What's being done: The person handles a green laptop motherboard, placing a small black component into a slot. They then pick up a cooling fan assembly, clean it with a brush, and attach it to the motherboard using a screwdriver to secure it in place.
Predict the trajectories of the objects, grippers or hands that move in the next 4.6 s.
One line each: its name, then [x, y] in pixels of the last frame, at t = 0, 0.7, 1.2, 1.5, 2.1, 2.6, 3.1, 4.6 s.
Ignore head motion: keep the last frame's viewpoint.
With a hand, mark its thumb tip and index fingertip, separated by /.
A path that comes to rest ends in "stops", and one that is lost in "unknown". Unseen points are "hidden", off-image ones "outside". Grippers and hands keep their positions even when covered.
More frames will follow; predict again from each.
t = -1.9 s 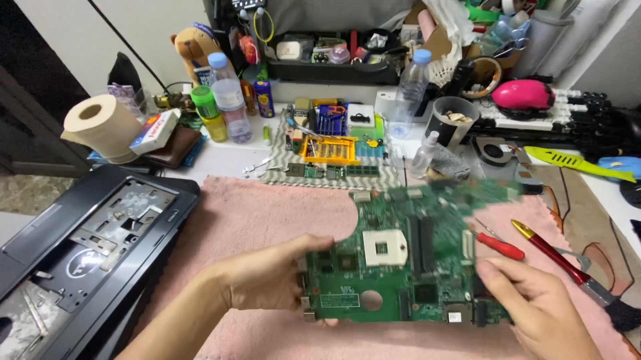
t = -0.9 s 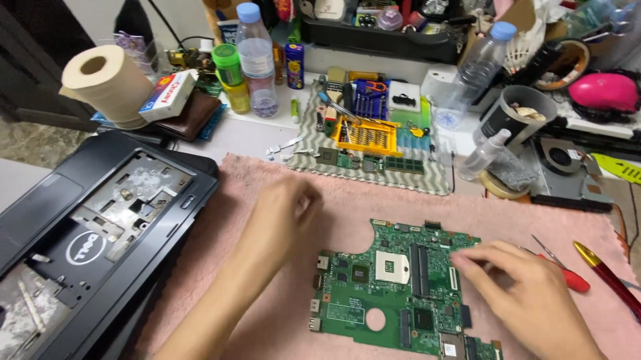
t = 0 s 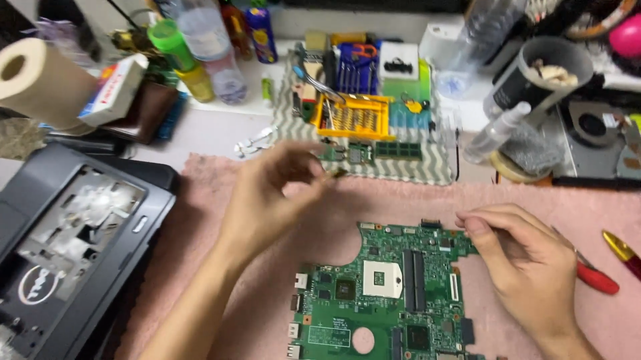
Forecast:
small square CPU chip: [334, 172] [371, 262] [376, 277] [385, 273] [387, 266] [395, 278] [388, 273] [383, 274]
left hand: [327, 183]/[329, 153] [386, 277]/[358, 259] [385, 310]/[373, 278] [393, 302]/[388, 277] [382, 291]/[412, 265] [386, 300]/[411, 263] [383, 294]/[387, 278] [383, 291]/[388, 255]
right hand: [470, 222]/[462, 223] [450, 232]/[446, 227] [446, 236]/[444, 228] [418, 275]/[419, 264] [429, 256]/[429, 245] [429, 258]/[429, 244] [427, 258]/[427, 244] [410, 288]/[396, 272]

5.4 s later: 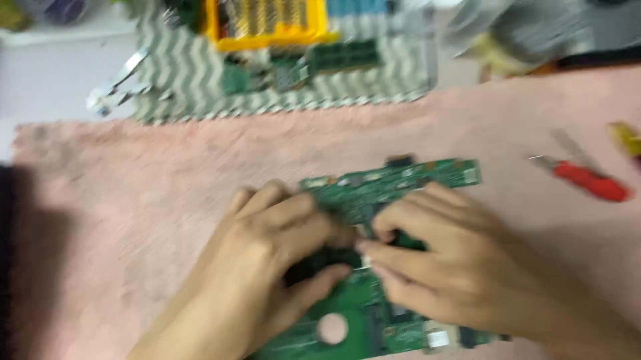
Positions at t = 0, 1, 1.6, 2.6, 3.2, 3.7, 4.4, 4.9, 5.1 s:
thin silver screwdriver: [573, 150] [577, 133] [373, 253] [352, 258] hidden hidden [393, 254] stops
left hand: [351, 268]/[356, 250] [350, 273]/[338, 250] [341, 275]/[336, 243] [343, 270]/[335, 236] [342, 272]/[337, 236] [349, 282]/[353, 234] [382, 257]/[378, 248] [271, 205]/[293, 184] [261, 204]/[290, 185]
right hand: [370, 262]/[366, 252] [580, 150]/[592, 150] [400, 256]/[379, 243] [363, 264]/[404, 276] [351, 267]/[395, 268] [372, 236]/[416, 259] [367, 268]/[349, 241] [378, 245]/[385, 254] [371, 248]/[378, 254]

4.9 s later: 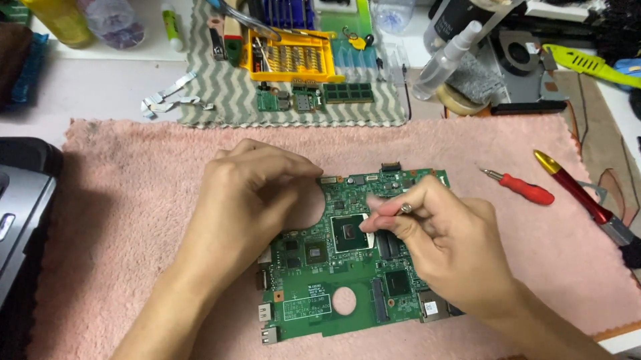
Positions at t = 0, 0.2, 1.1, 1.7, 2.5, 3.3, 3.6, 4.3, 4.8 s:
thin silver screwdriver: [399, 212] [398, 216] [400, 219] [411, 215] [495, 225] [518, 228] stops
left hand: [298, 192]/[320, 172] [291, 190]/[319, 172] [295, 193]/[323, 174] [311, 199]/[335, 180] [343, 251]/[339, 227] [366, 254]/[354, 224] [360, 255]/[351, 224] [306, 187]/[317, 174] [311, 211]/[307, 173]
right hand: [385, 217]/[392, 223] [381, 219]/[386, 224] [381, 226]/[385, 227] [381, 219]/[394, 218] [499, 241]/[489, 215] [529, 166]/[531, 144] [515, 165]/[512, 150] [592, 149]/[587, 142] [604, 187]/[598, 178]

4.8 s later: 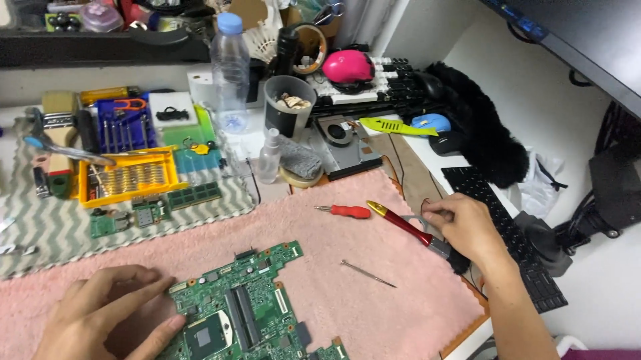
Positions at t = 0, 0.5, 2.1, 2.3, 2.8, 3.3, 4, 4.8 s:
green laptop motherboard: [240, 320] [235, 315] outside outside outside outside outside outside
triangular metal bracket: [416, 221] [415, 220] [362, 317] outside outside outside outside outside
left hand: [180, 321]/[171, 282] [170, 313]/[166, 288] outside outside outside outside outside outside
right hand: [426, 216]/[422, 210] [430, 210]/[430, 213] [395, 271]/[385, 265] outside outside outside outside outside

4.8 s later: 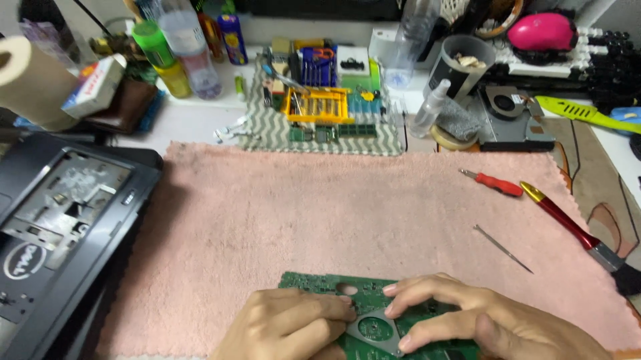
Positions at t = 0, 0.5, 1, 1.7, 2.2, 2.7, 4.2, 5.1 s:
green laptop motherboard: [373, 315] [406, 286] [417, 296] [387, 262] [380, 267] [383, 265] [371, 251] [365, 256]
left hand: [350, 338]/[333, 334] [369, 298]/[342, 283] [364, 309]/[348, 288] [358, 238]/[325, 246] [350, 272]/[307, 240] [349, 274]/[316, 248] [333, 246]/[327, 219] [329, 249]/[327, 224]
right hand: [460, 310]/[395, 352] [476, 342]/[400, 273] [450, 336]/[397, 299] [415, 256]/[383, 241] [408, 265]/[385, 249] [398, 268]/[370, 254] [387, 231]/[378, 218] [378, 241]/[372, 211]

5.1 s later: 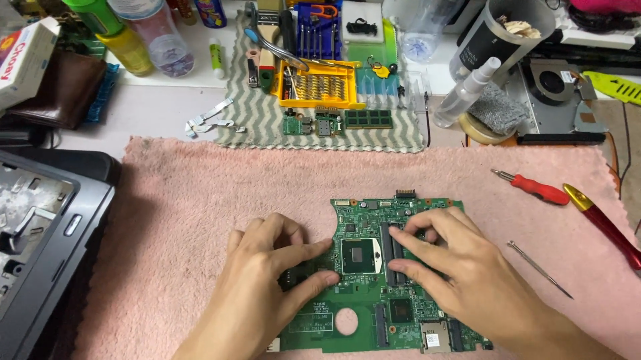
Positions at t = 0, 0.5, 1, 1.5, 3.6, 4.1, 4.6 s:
green laptop motherboard: [376, 278] [379, 259] [380, 243] [385, 230] [514, 260] stops
cooling fan with heatsink: [553, 83] [553, 83] [553, 83] [553, 83] [622, 74] [489, 291] [463, 264]
right hand: [394, 268]/[387, 231] [393, 288]/[387, 228] [394, 293]/[388, 225] [387, 286]/[387, 221] outside [600, 261]/[559, 210] [542, 244]/[546, 253]

